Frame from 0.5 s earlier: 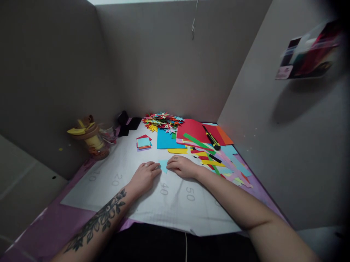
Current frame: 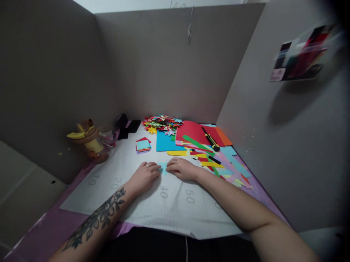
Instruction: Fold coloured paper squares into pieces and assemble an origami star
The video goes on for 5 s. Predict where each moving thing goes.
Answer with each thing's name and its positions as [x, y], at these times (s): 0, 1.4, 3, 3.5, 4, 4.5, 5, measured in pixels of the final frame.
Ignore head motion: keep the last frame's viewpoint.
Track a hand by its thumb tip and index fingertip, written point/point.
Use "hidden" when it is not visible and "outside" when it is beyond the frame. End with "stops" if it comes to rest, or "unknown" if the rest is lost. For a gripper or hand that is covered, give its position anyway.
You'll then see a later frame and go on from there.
left hand: [157, 175]/[161, 175] [160, 170]/[159, 172] [159, 170]/[158, 171] [160, 168]/[160, 169] [159, 168]/[160, 169] [159, 167]/[157, 167] [154, 161]/[151, 155]
right hand: [172, 171]/[165, 172] [169, 177]/[163, 179] [172, 177]/[162, 177] unknown

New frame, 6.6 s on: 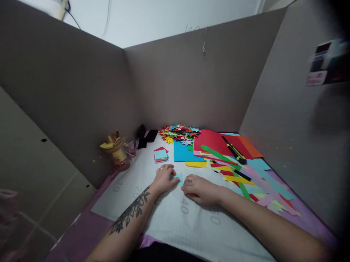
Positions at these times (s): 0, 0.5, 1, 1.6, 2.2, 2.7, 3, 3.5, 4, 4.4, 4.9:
light blue folded paper piece: [179, 179] [180, 178] [179, 178] [180, 169] [185, 173] [188, 178] [187, 174] stops
left hand: [178, 179]/[176, 176] [177, 179]/[177, 175] [177, 182]/[180, 175] [181, 171]/[178, 165] [185, 175]/[184, 175] [181, 176]/[188, 179] [182, 175]/[184, 174] [184, 176]/[184, 174] [185, 177]/[186, 167] [187, 179]/[192, 177] [187, 177]/[189, 174]

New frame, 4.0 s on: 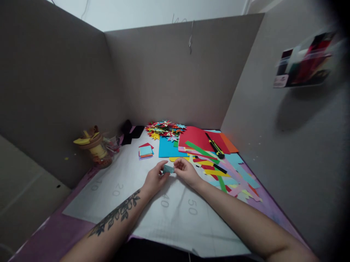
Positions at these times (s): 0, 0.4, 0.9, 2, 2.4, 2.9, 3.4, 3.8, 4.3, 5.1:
light blue folded paper piece: [168, 170] [169, 169] [168, 168] [165, 170] [167, 170] [166, 170] [172, 164] [174, 166] [173, 170] [174, 166]
left hand: [167, 173]/[168, 163] [169, 175]/[173, 173] [169, 172]/[171, 170] [167, 172]/[168, 168] [168, 173]/[168, 167] [167, 170]/[165, 161] [169, 172]/[165, 161] [167, 171]/[168, 170] stops
right hand: [174, 170]/[175, 165] [176, 169]/[177, 163] [175, 168]/[177, 161] [173, 171]/[171, 172] [173, 170]/[173, 166] [173, 171]/[171, 165] [172, 169]/[173, 167] stops

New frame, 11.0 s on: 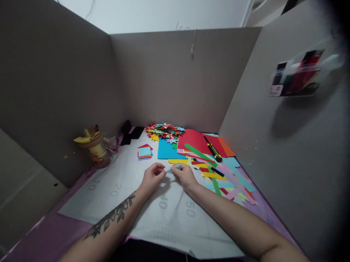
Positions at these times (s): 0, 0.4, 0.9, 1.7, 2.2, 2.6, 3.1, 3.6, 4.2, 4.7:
light blue folded paper piece: [173, 169] [173, 170] [169, 165] [169, 169] [166, 174] [168, 175] [168, 174] [169, 174] [165, 168] [169, 170]
left hand: [165, 172]/[164, 169] [167, 173]/[167, 177] [164, 167]/[163, 170] [167, 171]/[166, 172] [164, 172]/[164, 170] [165, 172]/[165, 171] [167, 176]/[166, 167] [167, 176]/[167, 170] [164, 170]/[159, 164] [164, 171]/[165, 167]
right hand: [172, 167]/[174, 171] [169, 170]/[171, 174] [171, 169]/[174, 164] [169, 173]/[171, 172] [171, 173]/[171, 171] [175, 175]/[172, 175] [170, 173]/[167, 174] [170, 173]/[169, 177] [176, 165]/[176, 169] [174, 170]/[172, 165]

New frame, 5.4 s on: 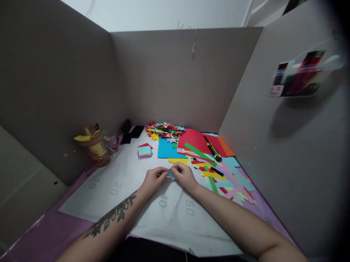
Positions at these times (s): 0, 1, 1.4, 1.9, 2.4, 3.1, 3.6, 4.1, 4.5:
left hand: [167, 173]/[170, 173] [166, 173]/[166, 173] [167, 173]/[167, 173] [169, 175]/[168, 174] [168, 173]/[167, 174] [167, 172]/[167, 174] [167, 175]/[168, 174] [169, 174]/[167, 169] [163, 167]/[159, 165]

